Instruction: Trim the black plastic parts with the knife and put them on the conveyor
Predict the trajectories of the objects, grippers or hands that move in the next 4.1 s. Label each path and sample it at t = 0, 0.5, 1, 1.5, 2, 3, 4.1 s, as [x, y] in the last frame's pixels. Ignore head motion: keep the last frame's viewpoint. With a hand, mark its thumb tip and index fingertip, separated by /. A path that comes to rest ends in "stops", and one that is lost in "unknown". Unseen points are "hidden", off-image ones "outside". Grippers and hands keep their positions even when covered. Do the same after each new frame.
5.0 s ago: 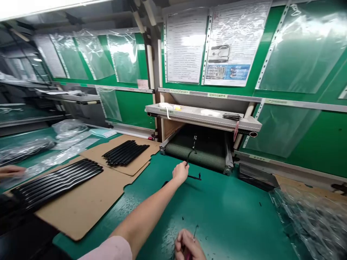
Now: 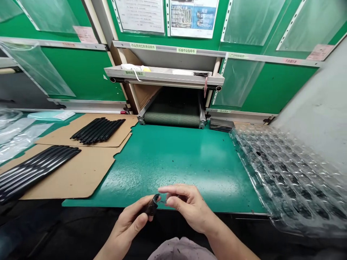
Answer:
long black plastic part: [151, 207] [151, 211] [147, 208] [137, 198] [145, 194] [122, 185] [129, 193]
pink-handled knife: [173, 201] [174, 205] [171, 200] [167, 194] [175, 191] [189, 236] [161, 218]
left hand: [145, 212]/[154, 199] [144, 217]/[153, 202] [149, 216]/[149, 201] [144, 199]/[140, 189] [152, 199]/[155, 187] [139, 180]/[133, 175] [144, 184]/[140, 174]
right hand: [165, 200]/[158, 192] [165, 206]/[158, 199] [159, 200]/[151, 194] [159, 193]/[150, 187] [155, 198]/[156, 177] [181, 207]/[173, 228] outside/[154, 232]

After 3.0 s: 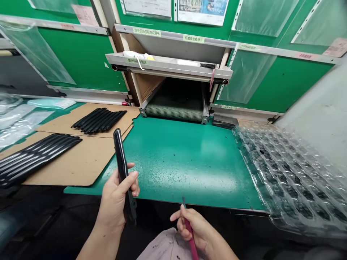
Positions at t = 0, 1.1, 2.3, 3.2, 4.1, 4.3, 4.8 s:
long black plastic part: [124, 176] [131, 184] [130, 180] [118, 179] [131, 182] stops
pink-handled knife: [189, 228] [162, 210] [161, 199] [168, 208] [155, 227] [160, 224] [176, 198]
left hand: [140, 172]/[135, 167] [146, 176]/[142, 166] [133, 171]/[140, 164] [124, 167]/[127, 162] [131, 169]/[139, 167] [132, 169]/[139, 169] [129, 168]/[137, 184]
right hand: [181, 200]/[173, 220] outside/[154, 224] outside/[153, 209] [153, 221]/[151, 214] [137, 231]/[151, 237] [150, 218]/[164, 233] [162, 197]/[172, 212]

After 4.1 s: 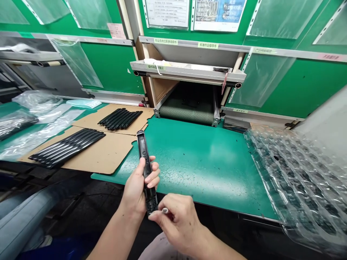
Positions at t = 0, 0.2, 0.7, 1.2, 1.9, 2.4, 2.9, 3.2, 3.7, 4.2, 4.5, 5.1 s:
long black plastic part: [147, 172] [146, 173] [146, 172] [148, 172] [149, 176] [144, 167] [144, 170] [152, 173] [159, 166] [155, 174] [156, 179] [138, 182]
pink-handled knife: [167, 212] [172, 209] [186, 189] [176, 200] [178, 199] [166, 216] [181, 199] [183, 196] [169, 209] [175, 201] [188, 179] [190, 173]
left hand: [147, 161]/[154, 159] [148, 161]/[154, 161] [146, 159]/[152, 173] [151, 161]/[155, 175] [154, 161]/[155, 177] [148, 158]/[151, 171] [142, 159]/[157, 154] [152, 160]/[165, 159] [159, 159]/[172, 160] [161, 159]/[162, 161] [161, 162]/[162, 163] [156, 172]/[154, 174]
right hand: [153, 210]/[163, 220] [164, 202]/[175, 218] [174, 186]/[182, 201] [160, 206]/[161, 200] [163, 203]/[173, 211] [160, 214]/[155, 236] [169, 197]/[172, 209] [168, 201]/[174, 209] [166, 200]/[171, 227] [163, 206]/[162, 199] [180, 176]/[174, 175] [185, 168]/[180, 163]

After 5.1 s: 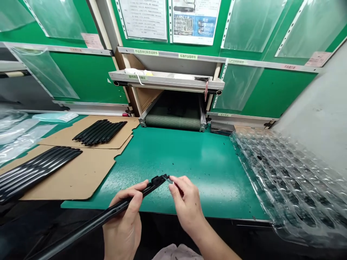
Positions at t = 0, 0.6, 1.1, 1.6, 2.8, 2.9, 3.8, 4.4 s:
long black plastic part: [117, 209] [116, 215] [124, 198] [135, 196] [149, 204] [149, 205] [137, 198] [137, 202]
pink-handled knife: [178, 188] [188, 179] [162, 218] [162, 219] [178, 161] [186, 151] [159, 203] [164, 201]
left hand: [139, 193]/[137, 196] [136, 198]/[133, 201] [129, 179]/[135, 183] [132, 179]/[143, 188] [147, 192]/[152, 213] [147, 193]/[153, 213] [135, 186]/[152, 181] unknown
right hand: [172, 183]/[168, 177] [182, 175]/[181, 168] [147, 222]/[161, 232] [125, 253]/[153, 235] [166, 156]/[165, 153] [173, 148]/[172, 147] [148, 211]/[147, 209] [157, 202]/[153, 204]

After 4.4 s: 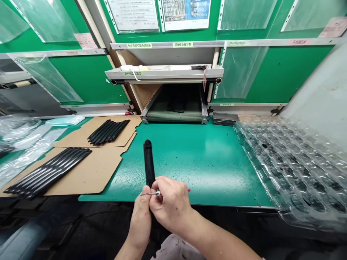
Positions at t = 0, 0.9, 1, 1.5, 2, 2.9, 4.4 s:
long black plastic part: [141, 194] [142, 199] [135, 198] [135, 195] [137, 201] [146, 192] [127, 181]
pink-handled knife: [165, 192] [170, 186] [167, 191] [169, 194] [170, 195] [174, 187] [165, 201]
right hand: [159, 193]/[156, 195] [152, 213]/[163, 194] [149, 223]/[166, 198] [143, 230]/[168, 209] [147, 222]/[165, 208] [141, 201]/[164, 192] [127, 247]/[157, 212]

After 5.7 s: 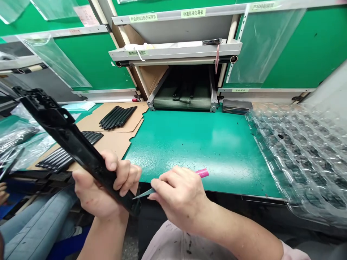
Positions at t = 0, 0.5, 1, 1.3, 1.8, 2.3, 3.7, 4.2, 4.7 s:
long black plastic part: [89, 157] [82, 154] [96, 153] [112, 154] [132, 163] [134, 165] [143, 170] [147, 169] [150, 168]
pink-handled knife: [172, 184] [173, 187] [175, 186] [175, 190] [170, 192] [173, 192] [172, 158] [181, 139] [178, 162]
left hand: [80, 171]/[115, 173] [85, 183]/[120, 178] [101, 180]/[128, 179] [101, 153]/[127, 161] [128, 150]/[138, 158] [131, 151]/[139, 159] [142, 156]/[147, 169] unknown
right hand: [152, 192]/[158, 192] [151, 197]/[157, 196] [155, 197]/[165, 202] [158, 195]/[157, 193] [154, 197]/[162, 196] [158, 197]/[161, 199] [157, 159]/[155, 154] [180, 129]/[171, 135] [176, 135]/[170, 148]

